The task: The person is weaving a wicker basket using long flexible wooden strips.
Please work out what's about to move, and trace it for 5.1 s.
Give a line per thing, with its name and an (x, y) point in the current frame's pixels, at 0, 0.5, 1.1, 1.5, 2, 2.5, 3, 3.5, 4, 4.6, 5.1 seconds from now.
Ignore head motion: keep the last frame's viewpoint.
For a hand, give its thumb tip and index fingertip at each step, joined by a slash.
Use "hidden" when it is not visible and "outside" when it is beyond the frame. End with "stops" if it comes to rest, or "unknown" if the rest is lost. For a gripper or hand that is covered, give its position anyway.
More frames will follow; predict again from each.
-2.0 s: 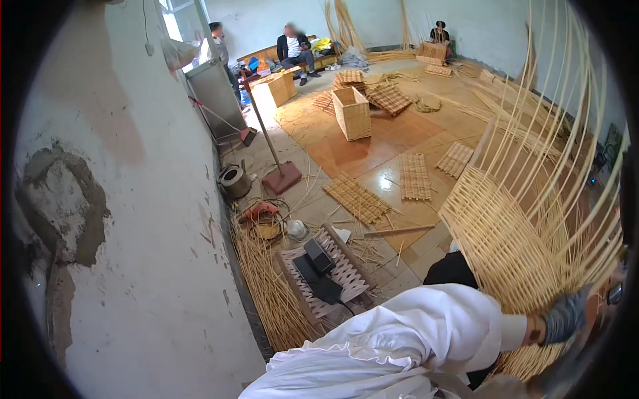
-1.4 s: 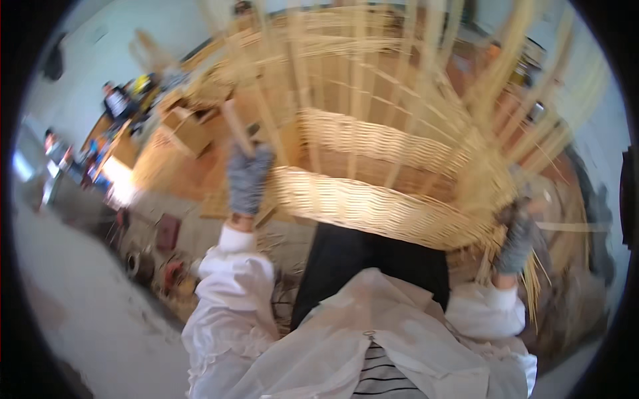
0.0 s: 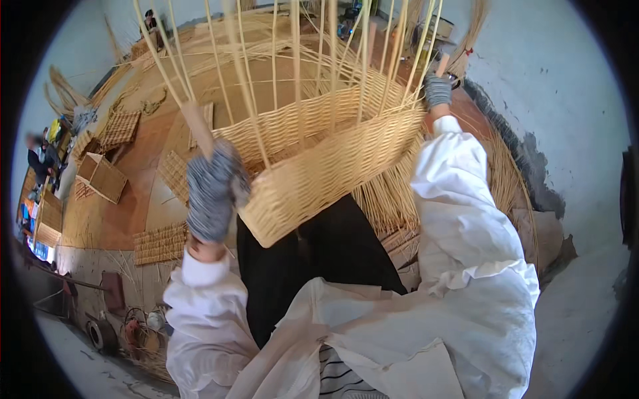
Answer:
partly woven wicker basket: (319, 160) (330, 160) (282, 166) (343, 124) (212, 183) (277, 141) (316, 136) (322, 162) (314, 160) (311, 199) (257, 221)
left hand: (236, 158)/(241, 167) (241, 159)/(239, 143) (418, 153)/(400, 127) (261, 23)/(273, 31) (90, 172)/(101, 173) (149, 133)/(162, 133) (183, 116)/(198, 116) (207, 137)/(218, 136) (188, 137)/(199, 134) (217, 196)/(215, 185) (201, 235)/(196, 223)
right hand: (426, 69)/(428, 70) (459, 99)/(462, 95) (466, 208)/(470, 167) (429, 178)/(419, 186) (299, 126)/(291, 134) (392, 78)/(372, 81) (420, 66)/(408, 69) (397, 90)/(392, 101) (394, 83)/(388, 90) (383, 155)/(381, 150) (409, 301)/(407, 303)

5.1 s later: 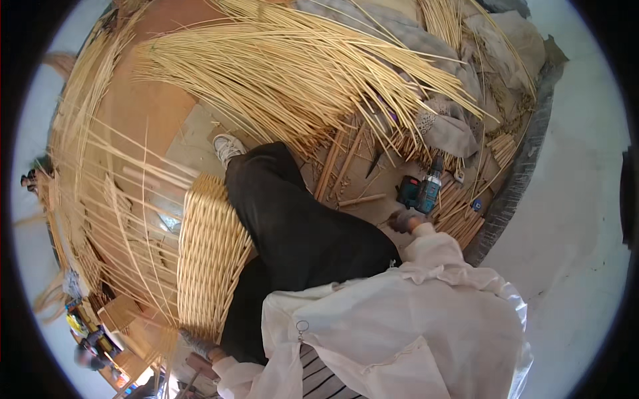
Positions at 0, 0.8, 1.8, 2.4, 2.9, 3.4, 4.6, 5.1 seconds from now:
partly woven wicker basket: (212, 259) (177, 277) hidden (209, 238) (209, 250) (209, 250) (209, 250) (206, 259)
blue tape measure: (477, 205) (477, 205) (477, 205) (460, 210) (221, 395) (187, 337) (127, 126) hidden
left hand: (193, 326)/(183, 319) (174, 337)/(179, 340) unknown
right hand: (397, 221)/(396, 221) (364, 260)/(362, 259) (437, 204)/(440, 204) (446, 188)/(443, 187) (258, 337)/(238, 325) (241, 284)/(230, 269) (155, 108)/(161, 98) (266, 76)/(265, 69)

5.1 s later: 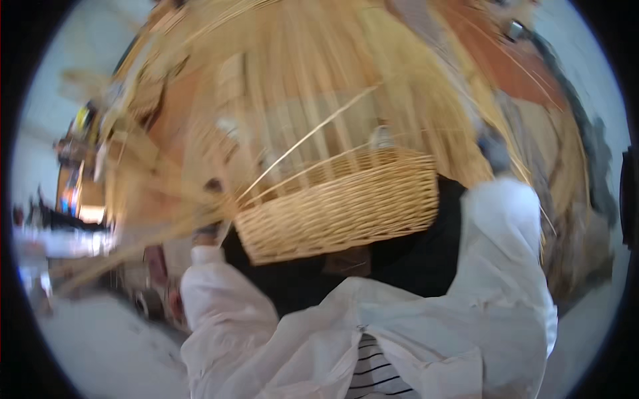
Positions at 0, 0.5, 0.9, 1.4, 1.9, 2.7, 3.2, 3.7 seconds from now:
partly woven wicker basket: (337, 206) (352, 203) (375, 176) (364, 189) (337, 200) (349, 196) (355, 194) (354, 198)
left hand: (226, 191)/(226, 186) (268, 221)/(255, 205) (254, 234)/(251, 219) (265, 224)/(246, 200) (274, 210)/(265, 197) (264, 213)/(250, 208) (288, 215)/(271, 191) (312, 200)/(294, 190)
right hand: (481, 141)/(481, 134) (440, 149)/(442, 146) (439, 143)/(440, 137) (441, 156)/(451, 144) (274, 144)/(276, 142) (259, 198)/(265, 193) (335, 148)/(331, 147) (342, 150)/(337, 146)

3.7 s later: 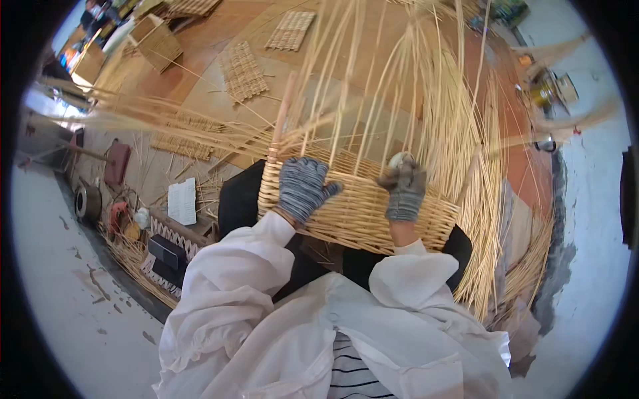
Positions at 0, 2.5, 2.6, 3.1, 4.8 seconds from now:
partly woven wicker basket: (357, 204) (334, 201) (334, 194) (357, 198) (380, 218)
left hand: (340, 190)/(322, 171) (293, 165)/(289, 149) (305, 163)/(292, 155) (283, 187)/(258, 172) (449, 216)/(453, 177)
right hand: (400, 163)/(397, 157) (352, 157)/(351, 155) (340, 115)/(339, 115) (386, 164)/(387, 161) (461, 192)/(459, 182)

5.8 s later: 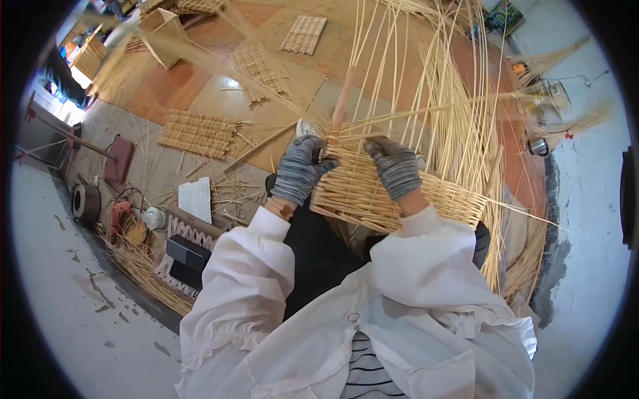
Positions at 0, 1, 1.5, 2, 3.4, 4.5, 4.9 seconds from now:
partly woven wicker basket: (394, 192) (404, 193) (398, 194) (406, 199) (410, 202) (409, 203) (392, 201)
left hand: (334, 162)/(326, 145) (369, 162)/(379, 151) (390, 180)/(366, 162) (429, 196)/(420, 162) (469, 229)/(478, 200) (473, 200)/(470, 175) (461, 210)/(461, 193)
right hand: (372, 139)/(367, 147) (406, 170)/(396, 158) (406, 130)/(406, 124) (455, 158)/(454, 151) (499, 201)/(499, 192) (483, 178)/(478, 185) (488, 180)/(483, 186)

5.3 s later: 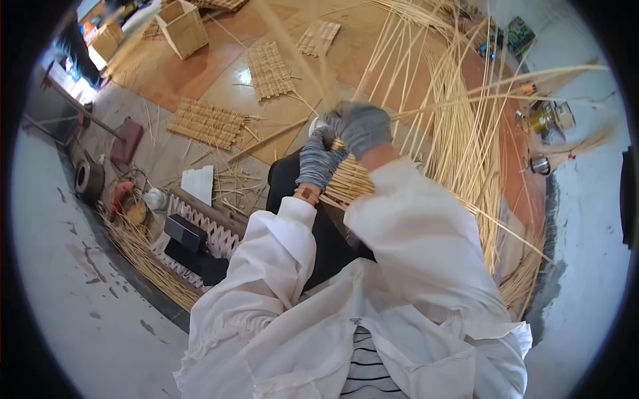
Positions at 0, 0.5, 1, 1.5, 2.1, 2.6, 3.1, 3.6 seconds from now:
partly woven wicker basket: (369, 185) (384, 187) (382, 184) (392, 195) (377, 185) (383, 183) (391, 178) (394, 173)
left hand: (344, 149)/(335, 136) (344, 148)/(335, 138) (331, 144)/(316, 144) (358, 125)/(356, 116) (401, 164)/(386, 157) (317, 218)/(310, 200) (204, 229)/(185, 244) (210, 227)/(191, 237)
right hand: (336, 114)/(347, 117) (391, 146)/(390, 146) (404, 131)/(399, 131) (416, 162)/(413, 160) (423, 140)/(419, 141) (457, 172)/(455, 176) (461, 170)/(458, 176) (462, 169)/(459, 171)

